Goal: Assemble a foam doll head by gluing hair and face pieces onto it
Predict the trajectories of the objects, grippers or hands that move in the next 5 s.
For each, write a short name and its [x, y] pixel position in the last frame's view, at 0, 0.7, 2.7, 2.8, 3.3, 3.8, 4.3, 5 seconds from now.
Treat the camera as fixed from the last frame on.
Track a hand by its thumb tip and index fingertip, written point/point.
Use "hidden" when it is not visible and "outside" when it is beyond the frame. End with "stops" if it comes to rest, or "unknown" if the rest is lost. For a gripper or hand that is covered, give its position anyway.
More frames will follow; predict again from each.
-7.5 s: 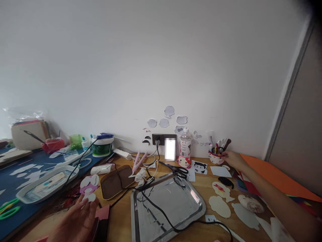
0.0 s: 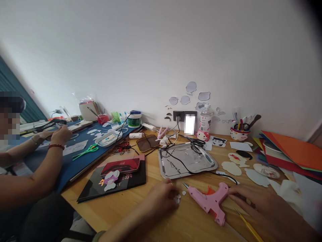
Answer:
crumpled white tissue: [164, 142] [164, 142] [174, 127] [183, 135] [183, 164] [182, 171] [181, 176] [189, 146]
small white cutout pieces: [180, 196] [183, 192] [180, 156] stops
left hand: [175, 204]/[180, 196] [185, 198]/[185, 190] [168, 124]/[167, 126] [174, 130]/[173, 131] [169, 179]/[170, 175] [169, 181]/[167, 180] [169, 179]/[166, 180] [168, 177]/[165, 179]

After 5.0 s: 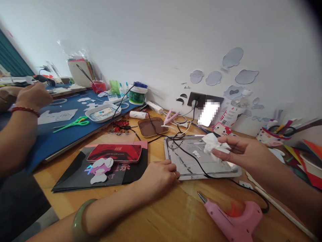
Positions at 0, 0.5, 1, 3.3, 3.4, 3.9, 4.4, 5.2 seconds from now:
pink hot glue gun: [234, 221] [234, 221] [234, 221] hidden [307, 133] [309, 108] [292, 110] [165, 34]
crumpled white tissue: [214, 145] [193, 172] [193, 171] hidden hidden hidden hidden [204, 141]
left hand: [179, 181]/[173, 180] [181, 179]/[178, 176] [181, 176]/[180, 172] [177, 155]/[182, 154] [195, 153]/[198, 150] [290, 148]/[257, 125] [279, 154]/[262, 130] [159, 58]/[157, 59]
right hand: [208, 154]/[205, 148] [196, 176]/[189, 174] [196, 176]/[190, 173] unknown

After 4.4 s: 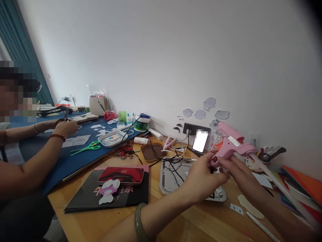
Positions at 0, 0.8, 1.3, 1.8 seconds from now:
pink hot glue gun: [230, 143] [165, 94] [156, 138] hidden
crumpled white tissue: hidden [195, 164] [218, 190] [256, 232]
left hand: [229, 169]/[223, 155] [161, 106]/[159, 105] [152, 142]/[152, 142] unknown
right hand: [220, 157]/[214, 155] [190, 165]/[189, 168] [254, 181]/[251, 184] [257, 232]/[244, 220]

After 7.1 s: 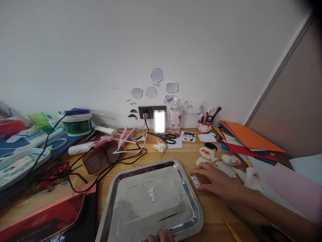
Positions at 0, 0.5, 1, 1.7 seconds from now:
small paper with printed eyes: [195, 181] [188, 169] [160, 165] [160, 165]
right hand: [200, 187]/[192, 175] [188, 174]/[187, 167] [199, 148]/[199, 150] unknown

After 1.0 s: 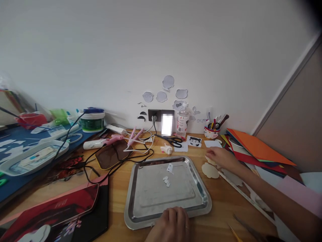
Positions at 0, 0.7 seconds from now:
left hand: [180, 219]/[181, 211] [183, 213]/[180, 204]

